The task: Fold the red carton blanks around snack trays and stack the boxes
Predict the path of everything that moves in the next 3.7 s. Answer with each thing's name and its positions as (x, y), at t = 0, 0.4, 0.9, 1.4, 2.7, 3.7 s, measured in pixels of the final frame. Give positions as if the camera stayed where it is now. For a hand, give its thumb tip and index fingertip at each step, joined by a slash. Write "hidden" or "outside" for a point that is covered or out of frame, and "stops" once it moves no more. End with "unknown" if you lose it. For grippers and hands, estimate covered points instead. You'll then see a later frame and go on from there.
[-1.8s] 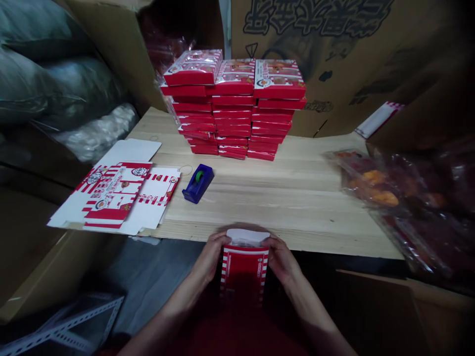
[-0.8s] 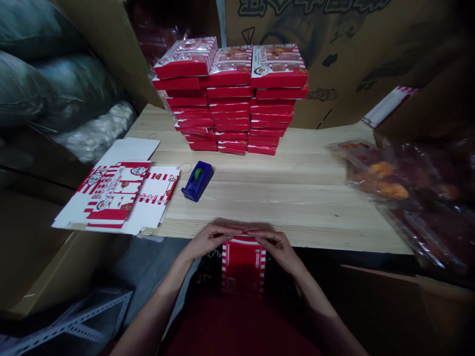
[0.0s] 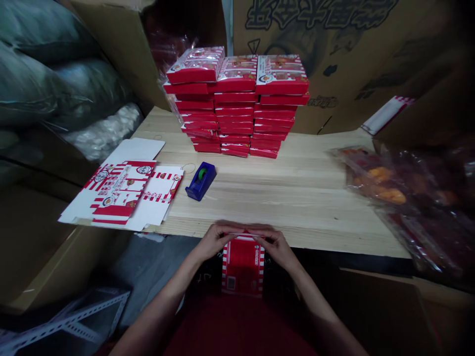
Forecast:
right hand: (254, 236)/(249, 231) (252, 234)/(246, 227) (249, 230)/(246, 229) (256, 235)/(245, 232) (252, 233)/(247, 231) (249, 247)/(242, 234)

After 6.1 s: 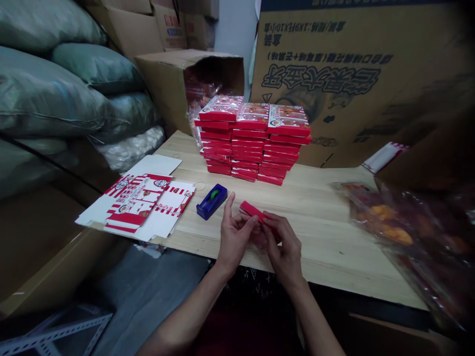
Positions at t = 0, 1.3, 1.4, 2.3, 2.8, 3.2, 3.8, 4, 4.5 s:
red and white snack carton: (254, 222) (263, 232) (270, 221) (253, 109) (259, 108) stops
red and white snack carton: (136, 201) (136, 201) (136, 201) (133, 204) (138, 192) (236, 229) (256, 260) (264, 253) (268, 258)
left hand: (259, 216)/(233, 194) (226, 248)/(228, 224) (203, 230)/(198, 208) (147, 212)/(139, 207) (126, 205)/(133, 205) (210, 241)/(212, 231) (247, 238)/(245, 225) (239, 243)/(238, 230) (263, 269)/(265, 256)
right hand: (267, 229)/(261, 221) (286, 251)/(286, 231) (296, 237)/(294, 219) (271, 92)/(271, 94) (266, 182)/(266, 176) (247, 232)/(239, 224) (261, 256)/(256, 244) (274, 242)/(268, 237) (272, 248)/(266, 243)

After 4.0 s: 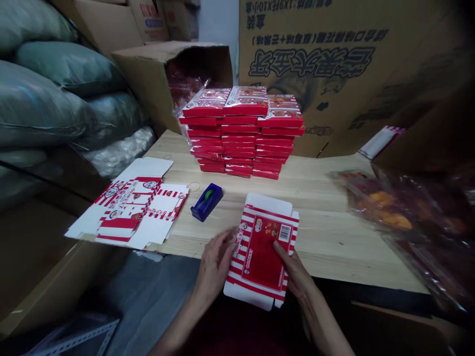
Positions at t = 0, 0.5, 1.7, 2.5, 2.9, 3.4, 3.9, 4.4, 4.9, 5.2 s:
red and white snack carton: (263, 251) (267, 261) (245, 285) (243, 292) (244, 287) (243, 289) (246, 296) (242, 289) (245, 295) (245, 290)
left hand: (235, 246)/(234, 231) (261, 272)/(262, 257) (230, 242)/(229, 233) (229, 246)/(229, 252) (230, 238)/(229, 236) (233, 246)/(238, 238) (238, 246)/(244, 241) (236, 245)/(244, 242) (240, 246)/(246, 242) (241, 242)/(244, 245)
right hand: (271, 241)/(266, 235) (270, 248)/(264, 242) (265, 268)/(253, 255) (262, 248)/(261, 251) (262, 241)/(265, 227) (261, 246)/(257, 242) (257, 246)/(250, 240) (256, 245)/(249, 242) (259, 249)/(251, 244) (258, 245)/(252, 243)

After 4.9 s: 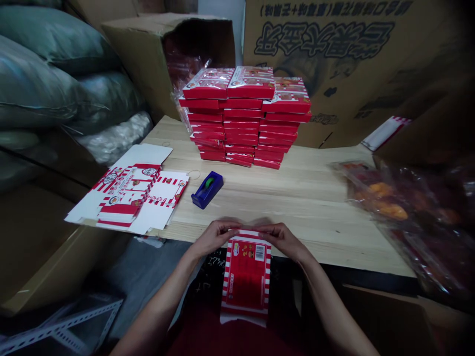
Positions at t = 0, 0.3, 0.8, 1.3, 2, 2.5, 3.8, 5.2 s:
red and white snack carton: (246, 276) (246, 273) (247, 276) (247, 280) (259, 256) (259, 261) (251, 285) (265, 240)
left hand: (240, 232)/(246, 228) (242, 229)/(244, 232) (240, 236)/(249, 236) (238, 249)/(249, 238) (233, 260)/(254, 253) (236, 268)/(255, 263) (238, 235)/(242, 233) (200, 192)/(199, 196)
right hand: (259, 235)/(251, 230) (258, 231)/(252, 230) (261, 238)/(253, 235) (263, 251)/(254, 235) (271, 254)/(267, 237) (270, 262)/(265, 239) (264, 239)/(256, 232) (289, 218)/(287, 213)

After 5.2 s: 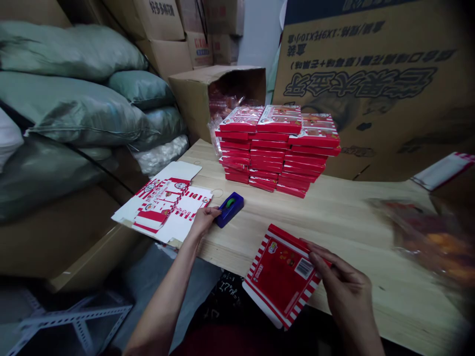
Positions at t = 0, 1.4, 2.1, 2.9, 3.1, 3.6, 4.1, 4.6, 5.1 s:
red and white snack carton: (284, 275) (284, 240) (269, 261) (267, 249) (267, 248) (270, 248) (268, 246) (262, 243) (268, 253)
clear wrapped snack tray: hidden hidden (455, 250) (458, 234) (434, 231) (400, 254) (262, 251) (197, 259) (210, 268)
clear wrapped snack tray: hidden hidden hidden hidden (405, 207) (325, 206) stops
left hand: (222, 211)/(220, 214) (272, 232)/(250, 207) (266, 244)/(267, 233) (260, 232)/(261, 221) (262, 232)/(264, 223) (270, 237)/(270, 221) (240, 251)/(244, 246) (196, 265)/(191, 258) (207, 272)/(210, 265)
right hand: (313, 256)/(311, 249) (297, 261)/(291, 250) (307, 240)/(302, 238) (430, 238)/(447, 234) (402, 236)/(411, 229) (392, 297)/(381, 277) (324, 274)/(332, 233) (262, 271)/(247, 228) (263, 279)/(251, 234)

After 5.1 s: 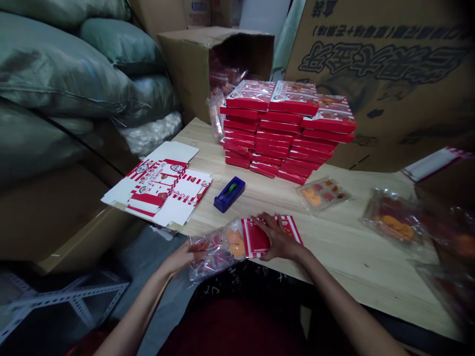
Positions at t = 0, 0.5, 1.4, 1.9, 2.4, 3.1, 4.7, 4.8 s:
red and white snack carton: (270, 236) (272, 242) (281, 249) (292, 235) (300, 241) (301, 241) (276, 292) (276, 293)
clear wrapped snack tray: (217, 252) (224, 243) (255, 235) (297, 220) hidden hidden hidden hidden
left hand: (211, 255)/(213, 247) (226, 244)/(230, 238) (244, 229)/(246, 234) (275, 221)/(279, 212) (294, 244)/(292, 227) (282, 234)/(282, 220) (267, 258)/(270, 252) (265, 259)/(272, 252)
right hand: (263, 260)/(252, 218) (262, 263)/(251, 221) (263, 259)/(271, 220) (269, 242)/(313, 215) (321, 243)/(309, 227) (312, 241)/(309, 241) unknown

